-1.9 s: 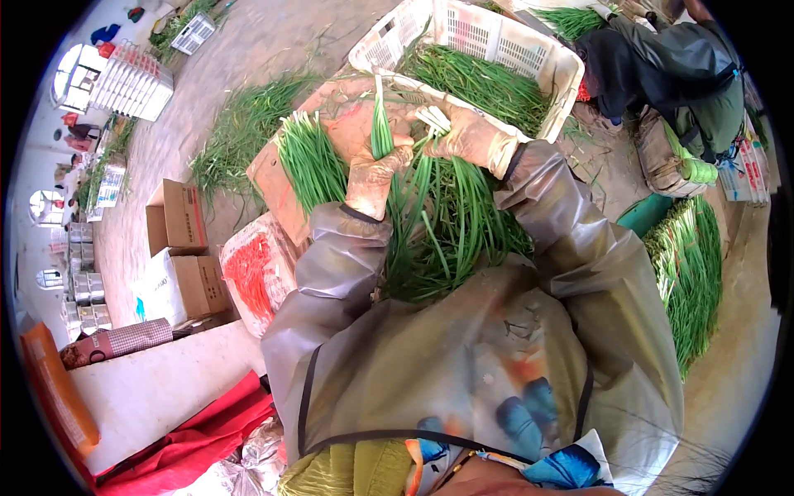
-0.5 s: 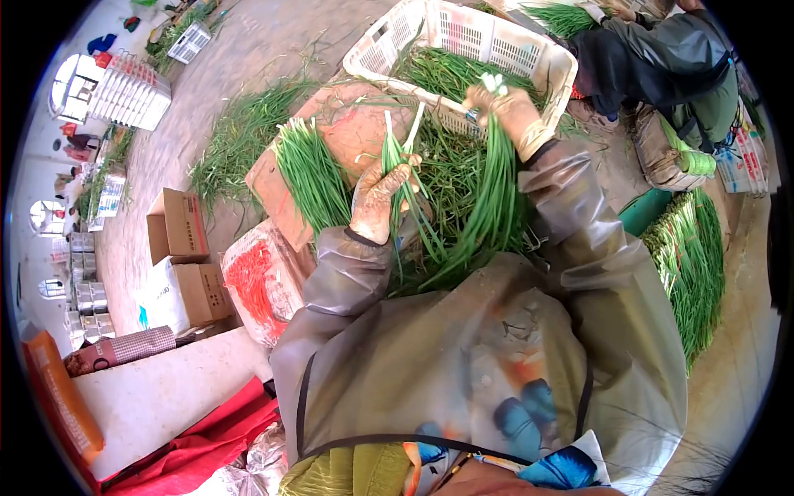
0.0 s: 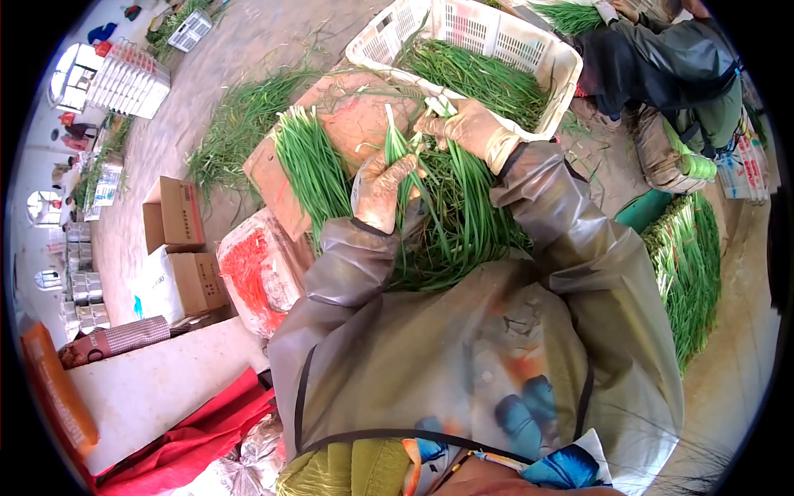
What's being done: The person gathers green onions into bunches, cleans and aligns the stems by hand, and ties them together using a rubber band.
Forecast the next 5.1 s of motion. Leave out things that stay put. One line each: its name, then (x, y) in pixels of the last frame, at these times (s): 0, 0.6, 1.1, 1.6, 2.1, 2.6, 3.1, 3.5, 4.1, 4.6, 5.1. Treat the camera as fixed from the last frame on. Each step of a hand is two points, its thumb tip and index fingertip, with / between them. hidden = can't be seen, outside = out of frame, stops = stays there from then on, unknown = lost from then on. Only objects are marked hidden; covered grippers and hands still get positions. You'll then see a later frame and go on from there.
bunch of green onions: (469, 180) (471, 187) (493, 164) (501, 155) (459, 184) (471, 170) (470, 184) (499, 153) (545, 87) (448, 194) (431, 202)
few green onion stalks: (397, 149) (397, 150) (375, 167) (374, 156) (409, 160) (414, 154) hidden hidden hidden hidden hidden
left hand: (412, 161)/(416, 151) (412, 165)/(413, 154) (382, 158)/(390, 152) (384, 159)/(395, 143) (406, 151)/(423, 157) (410, 149)/(425, 152) (426, 154)/(415, 146) (404, 142)/(418, 148) (421, 178)/(425, 170) (465, 159)/(475, 160) (436, 163)/(451, 135)
right hand: (419, 125)/(422, 116) (423, 147)/(421, 140) (460, 96)/(454, 85) (478, 65)/(473, 59) (409, 146)/(404, 124) (421, 125)/(420, 113) (435, 158)/(428, 118) (466, 99)/(457, 89) (512, 8)/(500, 6) (428, 69)/(419, 75) (472, 75)/(476, 72)

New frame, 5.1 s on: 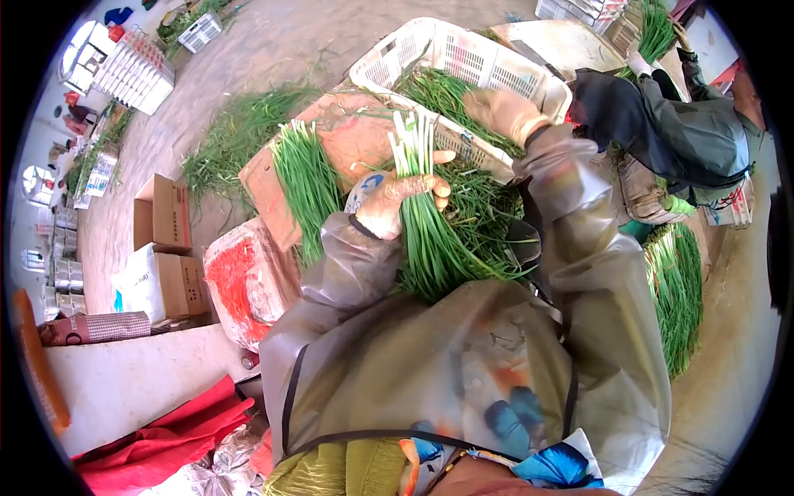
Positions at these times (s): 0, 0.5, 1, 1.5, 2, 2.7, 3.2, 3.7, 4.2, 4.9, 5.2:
bunch of green onions: (424, 217) (425, 221) (414, 213) (272, 163) (246, 195) (294, 218) (303, 212) (310, 214) (328, 136) (329, 184) (333, 194)
left hand: (433, 180)/(447, 157) (437, 186)/(455, 167) (394, 146)/(404, 147) (160, 183)/(165, 179) (146, 214)/(147, 204) (260, 180)/(268, 160) (278, 167)/(281, 143) (303, 171)/(308, 136) (434, 181)/(436, 178) (424, 240)/(423, 239) (424, 241)/(423, 240)
right hand: (469, 105)/(473, 102) (454, 65)/(459, 59) (385, 108)/(371, 96) (494, 100)/(487, 98) (383, 121)/(368, 119) (325, 111)/(308, 126) (306, 157)/(310, 111) (433, 127)/(425, 121) (461, 132)/(459, 114) (338, 178)/(335, 178) (333, 182)/(338, 167)

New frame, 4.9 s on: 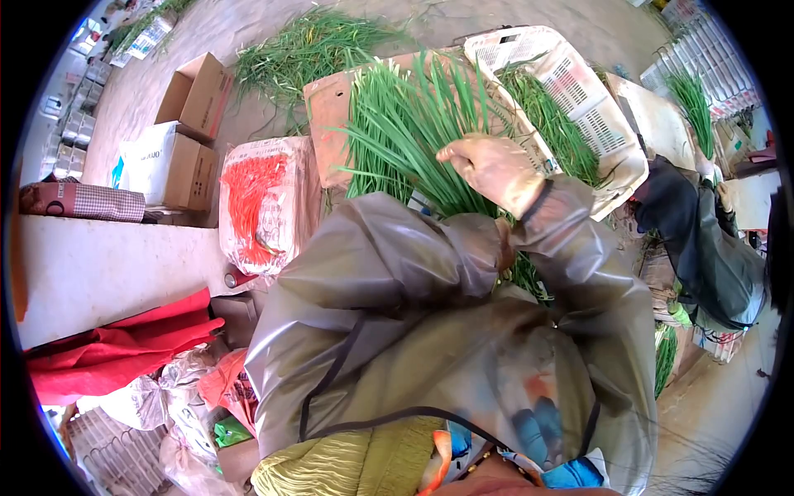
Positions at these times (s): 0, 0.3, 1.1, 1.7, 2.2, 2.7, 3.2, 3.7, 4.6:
bunch of green onions: (428, 149) (423, 159) (446, 177) (441, 160) (434, 146) (461, 154) (438, 154) (412, 125) (386, 128)
pile of trimmed green onions: (376, 130) (376, 130) (376, 130) (376, 130) (376, 130) (376, 130) (376, 130) (376, 130) (362, 106)
left hand: (485, 244)/(485, 244) (485, 246)/(484, 244) (489, 246)/(488, 245) (492, 240)/(490, 238) (497, 240)/(494, 238) (493, 239)/(491, 236) (496, 234)/(493, 232) (429, 80)/(434, 72) (363, 119)/(352, 108)
right hand: (457, 154)/(450, 151) (439, 152)/(448, 137) (457, 117)/(456, 118) (546, 143)/(543, 135) (433, 165)/(444, 160) (479, 126)/(476, 128) (545, 119)/(547, 114) (419, 123)/(418, 94) (376, 103)/(389, 99)

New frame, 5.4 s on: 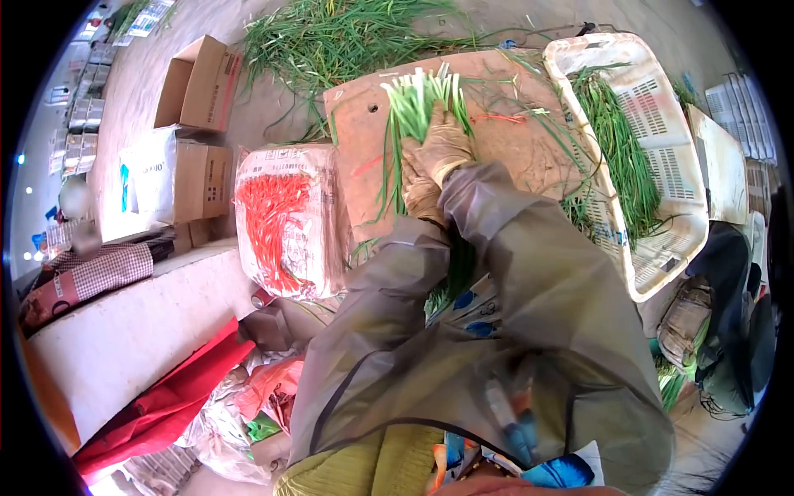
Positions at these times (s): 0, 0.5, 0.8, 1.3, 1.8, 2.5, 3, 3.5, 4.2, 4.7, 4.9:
bunch of green onions: (434, 136) (440, 179) (435, 141) (428, 193) (427, 183) (434, 190) (440, 201) (461, 181) (447, 179) (450, 183) (449, 187)
red rubber band: (490, 119) (490, 119) (490, 119) (387, 159) (378, 158) (452, 125) (466, 120) (468, 122) (460, 133) (460, 114) (467, 116)
left hand: (447, 185)/(403, 154) (421, 157)/(389, 145) (464, 185)/(413, 150) (371, 163)/(368, 155) (367, 160)/(366, 154) (462, 138)/(464, 132) (470, 136)/(467, 129) (470, 137)/(469, 134) (456, 132)/(458, 121) (462, 118)/(458, 113) (463, 120)/(458, 114)
right hand: (405, 142)/(444, 103) (430, 133)/(470, 109) (414, 151)/(463, 111) (417, 150)/(461, 109) (422, 148)/(465, 109) (422, 146)/(454, 108) (433, 159)/(452, 138) (482, 109)/(478, 104) (465, 118)/(467, 115) (458, 130)/(460, 121) (467, 123)/(471, 118)

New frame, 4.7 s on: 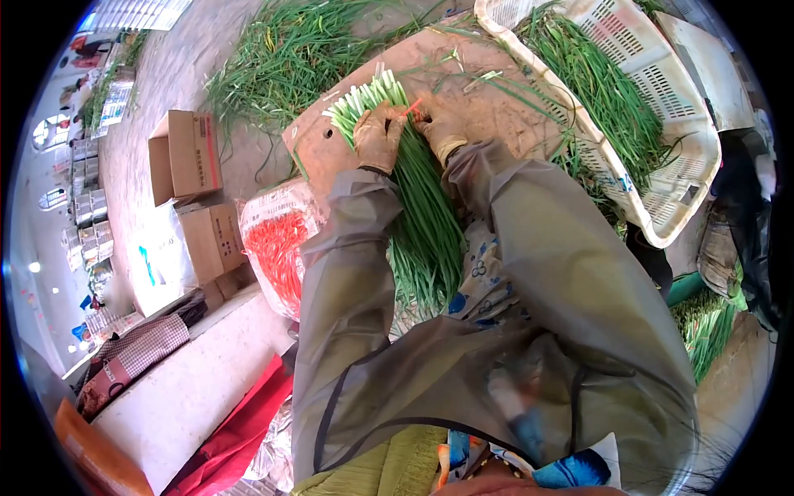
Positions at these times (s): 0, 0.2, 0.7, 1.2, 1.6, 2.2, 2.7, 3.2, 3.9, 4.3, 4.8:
bunch of green onions: (416, 186) (417, 190) (423, 188) (425, 189) (425, 192) (423, 192) (410, 163) (415, 174) (370, 222) (428, 192) (396, 211)
red rubber band: (411, 109) (417, 109) (422, 110) (423, 113) (421, 113) (412, 107) (404, 132) (393, 123) (251, 215) (332, 248) (249, 198)
left hand: (404, 117)/(400, 113) (407, 118)/(402, 113) (407, 120)/(405, 116) (410, 119)/(406, 114) (411, 121)/(407, 114) (423, 126)/(411, 110) (456, 177)/(454, 157) (381, 161)/(374, 151) (325, 223)/(355, 163) (352, 217)/(398, 150) (403, 222)/(425, 185)
right hand: (416, 125)/(416, 114) (420, 116)/(423, 109) (423, 112)/(425, 111) (420, 116)/(428, 112) (421, 119)/(429, 114) (411, 104)/(411, 101) (424, 83)/(423, 85) (437, 154)/(447, 137) (449, 290)/(444, 162) (348, 207)/(306, 92) (468, 261)/(473, 187)

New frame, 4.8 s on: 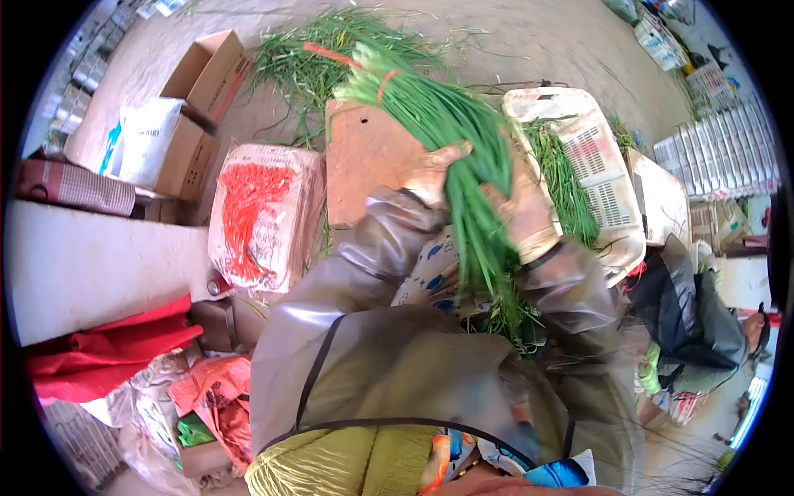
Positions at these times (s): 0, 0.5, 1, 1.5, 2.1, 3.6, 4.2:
bunch of green onions: (459, 143) (419, 184) (433, 165) (421, 159) (431, 173) (434, 156) (589, 247)
red rubber band: (385, 84) (453, 165) (454, 145) (438, 163) (439, 158) (436, 163) (552, 304)
left hand: (466, 146)/(478, 139) (394, 193)/(394, 172) (410, 169)/(405, 139) (431, 176)/(416, 134) (415, 152)/(420, 145) (444, 185)/(423, 150) (533, 292)/(539, 221)
right hand: (482, 192)/(506, 145) (521, 222)/(522, 212) (473, 144)/(447, 165) (435, 179)/(434, 179) (460, 153)/(450, 160) (521, 212)/(511, 213) (602, 261)/(584, 242)

